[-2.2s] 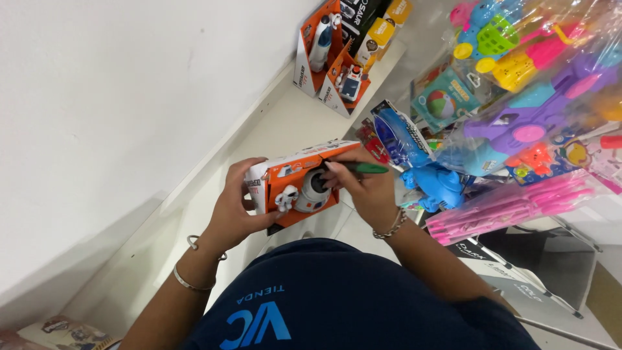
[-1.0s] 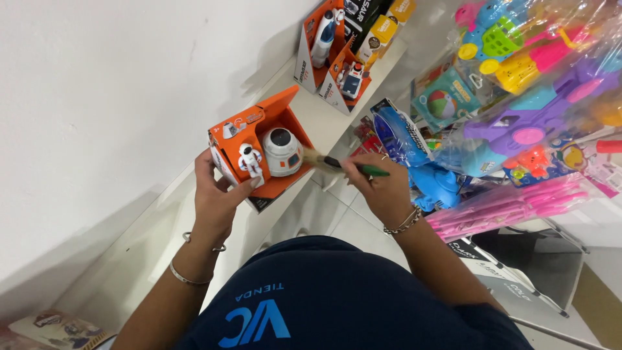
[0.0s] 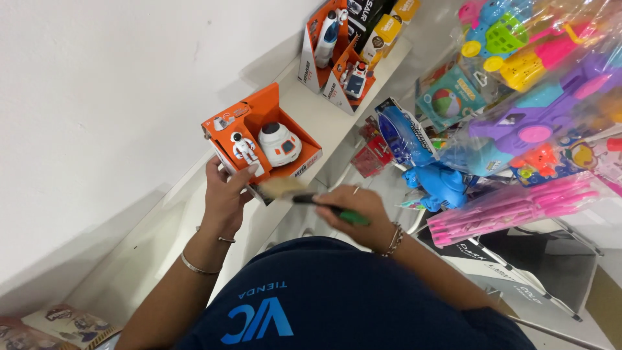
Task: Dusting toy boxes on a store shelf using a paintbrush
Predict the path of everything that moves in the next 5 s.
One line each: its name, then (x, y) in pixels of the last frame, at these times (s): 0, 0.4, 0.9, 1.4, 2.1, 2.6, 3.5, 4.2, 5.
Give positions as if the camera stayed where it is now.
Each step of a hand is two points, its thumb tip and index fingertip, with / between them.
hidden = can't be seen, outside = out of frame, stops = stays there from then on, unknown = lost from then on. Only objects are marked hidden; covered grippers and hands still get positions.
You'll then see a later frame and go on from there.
orange space capsule toy box: (262, 144) (284, 157) (302, 181) (295, 172) (283, 167) (267, 153) (264, 155) (254, 138) (248, 136)
green-handled paintbrush: (311, 198) (323, 188) (324, 149) (351, 136) (344, 182) (329, 192) (329, 186) (305, 197) (348, 176)
left hand: (256, 166)/(229, 153) (272, 180)/(245, 157) (291, 199)/(266, 165) (276, 194)/(258, 162) (271, 192)/(249, 159) (256, 180)/(231, 157) (260, 185)/(226, 152) (248, 172)/(218, 150) (240, 161)/(223, 150)
right hand: (317, 211)/(318, 202) (327, 194)/(324, 185) (325, 152)/(328, 143) (352, 147)/(356, 139) (348, 186)/(347, 184) (330, 196)/(329, 191) (334, 190)/(332, 184) (312, 209)/(309, 197) (352, 187)/(345, 180)

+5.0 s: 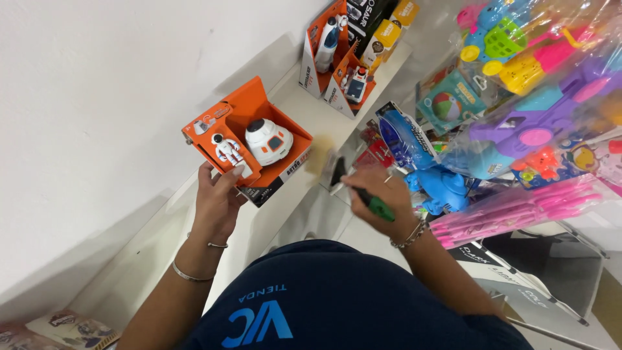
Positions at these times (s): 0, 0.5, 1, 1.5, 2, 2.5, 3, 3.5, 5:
orange space capsule toy box: (249, 142) (258, 153) (264, 182) (273, 184) (278, 181) (263, 183) (251, 182) (272, 209) (189, 314)
green-handled paintbrush: (348, 180) (370, 179) (380, 160) (379, 152) (313, 170) (262, 211) (308, 172) (291, 159) (208, 229)
left hand: (241, 166)/(224, 155) (219, 164)/(239, 156) (215, 178)/(245, 175) (240, 183)/(251, 172) (265, 198)/(236, 158) (265, 215)/(240, 171) (242, 216)/(233, 178) (245, 228)/(240, 199) outside/(136, 326)
right hand: (351, 191)/(345, 184) (379, 183)/(370, 178) (395, 161)/(383, 158) (397, 149)/(385, 144) (324, 180)/(316, 168) (262, 221)/(257, 212) (317, 162)/(308, 163) (303, 151)/(294, 152) (214, 227)/(207, 225)

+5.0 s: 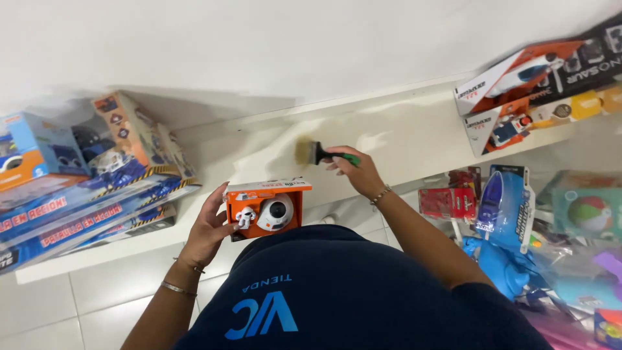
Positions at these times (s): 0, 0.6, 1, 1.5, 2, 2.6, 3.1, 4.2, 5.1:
orange space capsule toy box: (266, 208) (227, 233) (232, 215) (248, 185) (251, 177) (234, 171) (239, 174) (222, 165) (237, 158)
green-handled paintbrush: (327, 155) (201, 158) (341, 120) (444, 190) (353, 129) (476, 114) (447, 115) (438, 204) (436, 250)
left hand: (241, 229)/(224, 185) (202, 263)/(179, 225) (210, 234)/(195, 201) (232, 198)/(225, 175) (242, 190)/(238, 174) (219, 188)/(224, 188) (224, 187)/(228, 190) (203, 190)/(202, 189) (272, 180)/(254, 185)
right hand: (334, 157)/(327, 151) (207, 158)/(200, 156) (357, 114)/(347, 117) (456, 188)/(445, 187) (363, 129)/(354, 128) (488, 115)/(485, 113) (457, 119)/(455, 116) (446, 192)/(448, 202) (447, 248)/(441, 250)

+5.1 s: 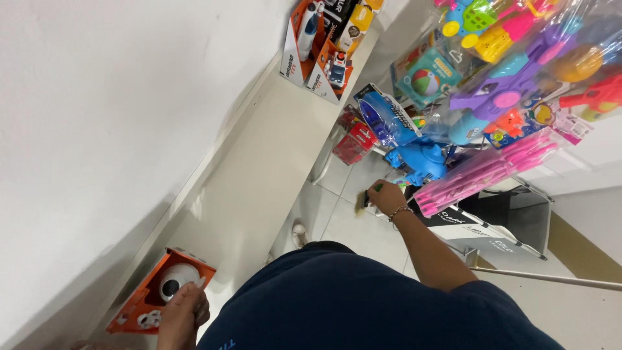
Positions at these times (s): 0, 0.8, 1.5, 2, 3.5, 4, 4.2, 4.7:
green-handled paintbrush: (367, 197) (415, 192) (415, 176) (375, 186) (382, 111) (438, 60) (380, 74) (368, 101)
orange space rover toy box: (331, 72) (331, 72) (324, 87) (282, 151) (303, 92) (307, 84) (304, 87) (292, 87)
left hand: (203, 282)/(192, 303) (325, 101)/(307, 100) (318, 76)/(312, 81) (268, 141)/(259, 138) (315, 140)/(263, 73) (318, 127)/(273, 69) (318, 128)/(274, 71) (303, 131)/(260, 77)
right hand: (372, 189)/(371, 193) (417, 190)/(414, 190) (419, 176)/(416, 175) (380, 187)/(376, 185) (371, 94)/(382, 105) (431, 53)/(428, 52) (378, 84)/(381, 78) (368, 116)/(365, 102)

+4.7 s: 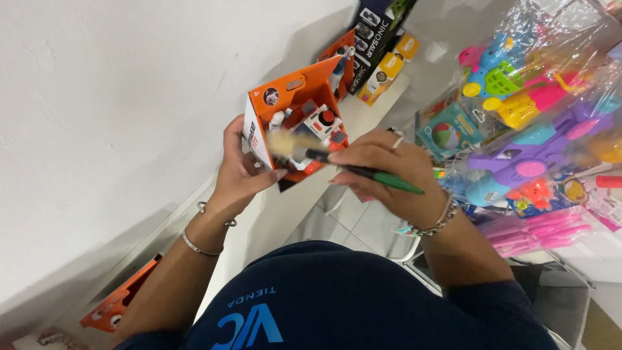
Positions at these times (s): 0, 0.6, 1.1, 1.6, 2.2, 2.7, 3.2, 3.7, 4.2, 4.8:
green-handled paintbrush: (335, 161) (372, 118) (371, 128) (364, 147) (351, 178) (354, 187) (319, 210) (374, 162) (365, 140) (345, 144)
orange space rover toy box: (297, 124) (309, 147) (306, 141) (309, 138) (286, 125) (279, 121) (280, 118) (262, 124) (294, 149) (302, 164)
left hand: (283, 174)/(251, 116) (285, 184)/(270, 126) (288, 190)/(255, 122) (295, 191)/(265, 128) (274, 177)/(237, 127) (269, 172)/(231, 127) (271, 171)/(231, 128) (256, 181)/(214, 128) (278, 201)/(246, 142) (281, 210)/(258, 149)
right hand: (333, 176)/(331, 161) (364, 134)/(372, 121) (364, 138)/(362, 129) (354, 154)/(353, 148) (352, 189)/(350, 182) (354, 193)/(353, 186) (319, 218)/(318, 211) (372, 170)/(369, 161) (366, 151)/(364, 136) (332, 150)/(334, 141)

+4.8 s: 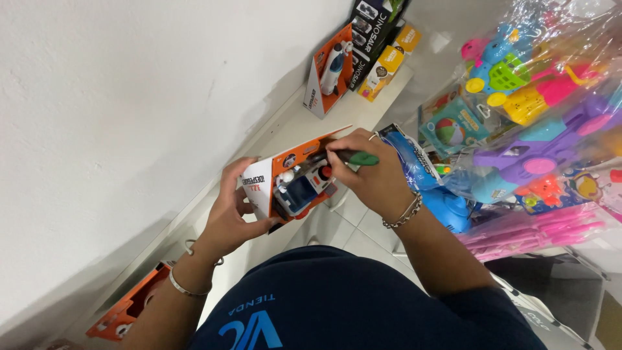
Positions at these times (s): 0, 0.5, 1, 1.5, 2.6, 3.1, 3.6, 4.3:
green-handled paintbrush: (338, 156) (337, 156) (346, 146) (359, 162) (302, 196) (295, 221) (355, 180) (371, 168)
orange space rover toy box: (294, 180) (298, 181) (298, 182) (290, 180) (281, 170) (265, 156) (254, 149) (254, 153)
left hand: (276, 223)/(250, 161) (284, 222)/(258, 159) (283, 225)/(257, 164) (272, 216)/(247, 165) (275, 217)/(244, 159) (255, 204)/(223, 158) (246, 198)/(215, 153) (246, 201)/(210, 156)
right hand: (325, 162)/(327, 152) (329, 157)/(331, 152) (341, 148)/(342, 143) (361, 167)/(359, 159) (295, 203)/(288, 194) (300, 231)/(293, 227) (356, 192)/(347, 187) (368, 173)/(359, 169)

